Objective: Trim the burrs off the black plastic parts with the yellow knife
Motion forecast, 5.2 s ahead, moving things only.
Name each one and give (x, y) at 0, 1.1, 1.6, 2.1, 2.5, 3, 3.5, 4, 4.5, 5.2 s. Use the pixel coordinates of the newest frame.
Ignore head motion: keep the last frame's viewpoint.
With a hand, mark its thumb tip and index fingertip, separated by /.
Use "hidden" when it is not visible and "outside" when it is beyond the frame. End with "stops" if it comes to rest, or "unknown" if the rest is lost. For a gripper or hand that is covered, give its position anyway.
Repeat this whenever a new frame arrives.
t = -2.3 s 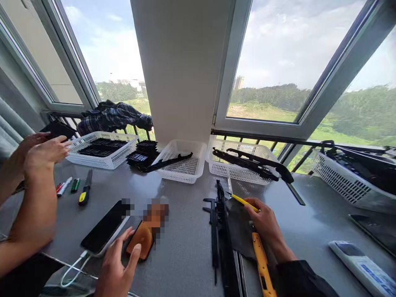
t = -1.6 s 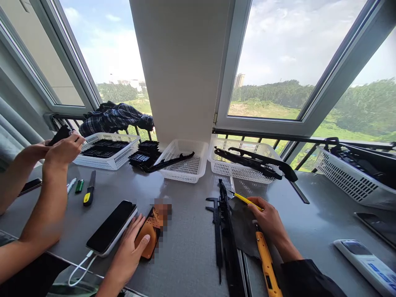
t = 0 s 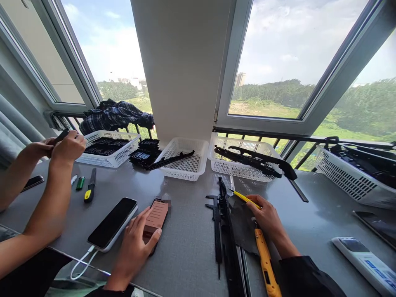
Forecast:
left hand: (156, 227)/(153, 210) (156, 224)/(157, 212) (150, 223)/(155, 217) (150, 223)/(153, 214) (153, 220)/(151, 205) (155, 218)/(153, 204) (152, 220)/(154, 206) (147, 218)/(149, 205) (143, 222)/(149, 208) (144, 221)/(150, 209)

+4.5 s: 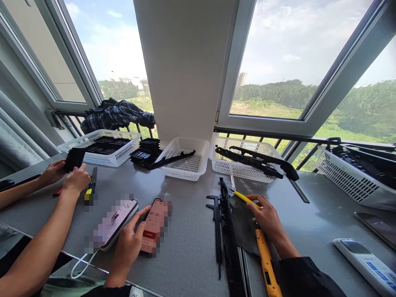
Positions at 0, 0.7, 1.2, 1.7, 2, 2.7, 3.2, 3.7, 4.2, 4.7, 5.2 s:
long black plastic part: (230, 238) (230, 238) (230, 238) (230, 238) (230, 238) (230, 238) (230, 238) (230, 238) (230, 238) (230, 229) (227, 222)
left hand: (144, 221)/(150, 207) (145, 220)/(151, 208) (145, 220)/(150, 207) (145, 221)/(150, 208) (145, 223)/(151, 208) (154, 224)/(149, 205) (164, 215)/(158, 195) (205, 196)/(202, 178) (226, 209)/(223, 200) (223, 205)/(227, 200) (221, 196)/(221, 192)

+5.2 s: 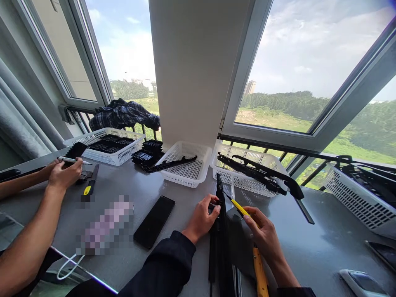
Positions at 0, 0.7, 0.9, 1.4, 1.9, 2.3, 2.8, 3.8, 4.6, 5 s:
long black plastic part: (223, 237) (209, 234) (209, 235) (209, 233) (209, 233) (209, 234) (208, 233) (209, 237) (211, 240) (208, 236)
left hand: (219, 206)/(219, 202) (215, 195)/(213, 195) (215, 195)/(213, 193) (214, 194)/(216, 190) stops
right hand: (244, 214)/(241, 212) (244, 216)/(241, 217) stops

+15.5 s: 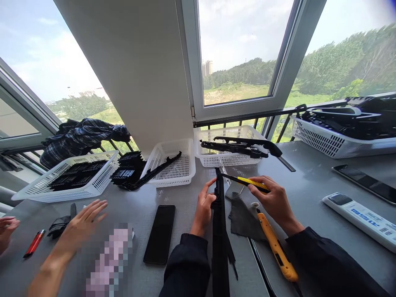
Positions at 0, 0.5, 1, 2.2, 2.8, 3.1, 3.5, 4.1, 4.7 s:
yellow utility knife: (248, 182) (244, 184) (241, 186) (238, 185) (240, 181) (237, 180) (239, 181) (239, 185) (238, 188)
long black plastic part: hidden hidden (214, 229) (214, 226) (217, 213) (215, 204) (218, 214) (213, 224) (213, 225)
right hand: (249, 185)/(247, 183) (246, 185)/(245, 184) (243, 189)/(241, 187) (240, 188)/(239, 185) (239, 183)/(237, 181) (240, 183)/(236, 181) (242, 183)/(238, 183) (241, 186)/(239, 187) (242, 187)/(240, 190)

